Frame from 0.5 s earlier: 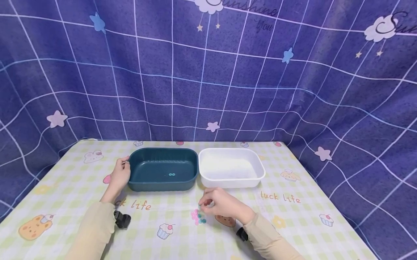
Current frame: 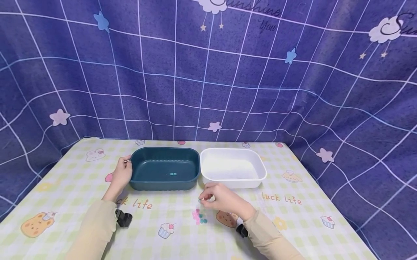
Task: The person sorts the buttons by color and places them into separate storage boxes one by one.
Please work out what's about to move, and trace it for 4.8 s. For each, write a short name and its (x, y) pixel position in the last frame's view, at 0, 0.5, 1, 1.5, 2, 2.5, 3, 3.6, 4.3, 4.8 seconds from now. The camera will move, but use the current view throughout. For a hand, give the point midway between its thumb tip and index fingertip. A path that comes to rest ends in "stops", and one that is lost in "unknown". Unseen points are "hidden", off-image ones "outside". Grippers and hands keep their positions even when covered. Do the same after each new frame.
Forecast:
small turquoise button: (200, 200) (199, 194) (197, 188) (194, 182) (190, 178) (185, 175) (183, 172) (185, 169) (183, 167) (180, 168)
right hand: (197, 202) (195, 196) (193, 189) (190, 183) (186, 178) (181, 175) (179, 173) (180, 169) (178, 167) (176, 168)

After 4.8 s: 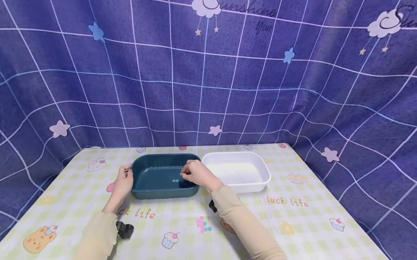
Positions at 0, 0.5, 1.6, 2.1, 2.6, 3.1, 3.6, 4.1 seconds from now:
small turquoise button: (181, 174) (180, 174) (180, 176) (179, 182) stops
right hand: (177, 174) (176, 174) (175, 176) (176, 176) (181, 176) (186, 181) (190, 186) (194, 190)

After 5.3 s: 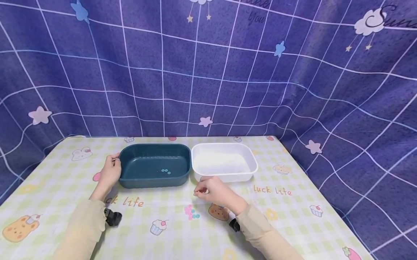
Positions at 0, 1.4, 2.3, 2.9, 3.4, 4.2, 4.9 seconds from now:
small turquoise button: (198, 216) (198, 216) (197, 216) (197, 210) (195, 202) (192, 188) (182, 180)
right hand: (190, 194) (194, 216) (194, 215) (194, 210) (193, 202) (189, 189) (179, 181)

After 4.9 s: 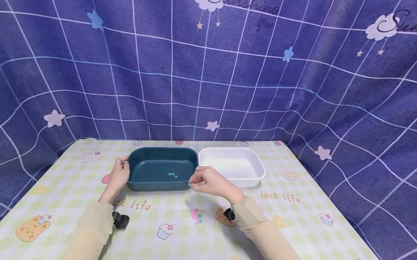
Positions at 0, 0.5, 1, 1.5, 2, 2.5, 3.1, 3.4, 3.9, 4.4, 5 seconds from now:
small turquoise button: (190, 184) (185, 179) (183, 174) (180, 171) (177, 170) (179, 168) (180, 167) (180, 167) (180, 173) stops
right hand: (186, 185) (181, 179) (179, 174) (175, 171) (173, 171) (174, 169) (175, 167) (176, 167) (176, 166) (176, 167) (181, 171)

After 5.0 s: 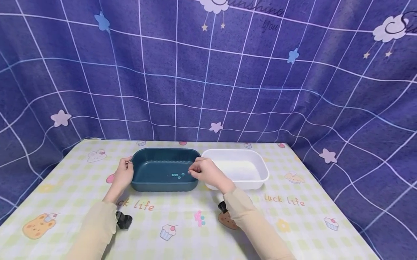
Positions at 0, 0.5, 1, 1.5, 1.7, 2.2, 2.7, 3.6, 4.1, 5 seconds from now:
right hand: (184, 172) (188, 180) (192, 187) (195, 193) (194, 196) (194, 202) (196, 206) (199, 214) stops

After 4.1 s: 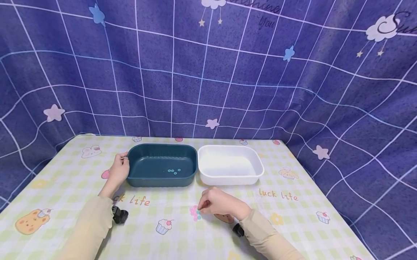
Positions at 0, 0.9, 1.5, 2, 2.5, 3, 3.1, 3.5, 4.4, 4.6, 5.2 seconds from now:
small turquoise button: (199, 212) (199, 213) (198, 213) (199, 212) (198, 209) (197, 200) (196, 199) (194, 194) (189, 181) (187, 178) (180, 173)
right hand: (195, 211) (194, 211) (193, 211) (194, 209) (195, 206) (194, 201) (194, 200) (192, 195) (186, 182) (184, 179) (176, 174)

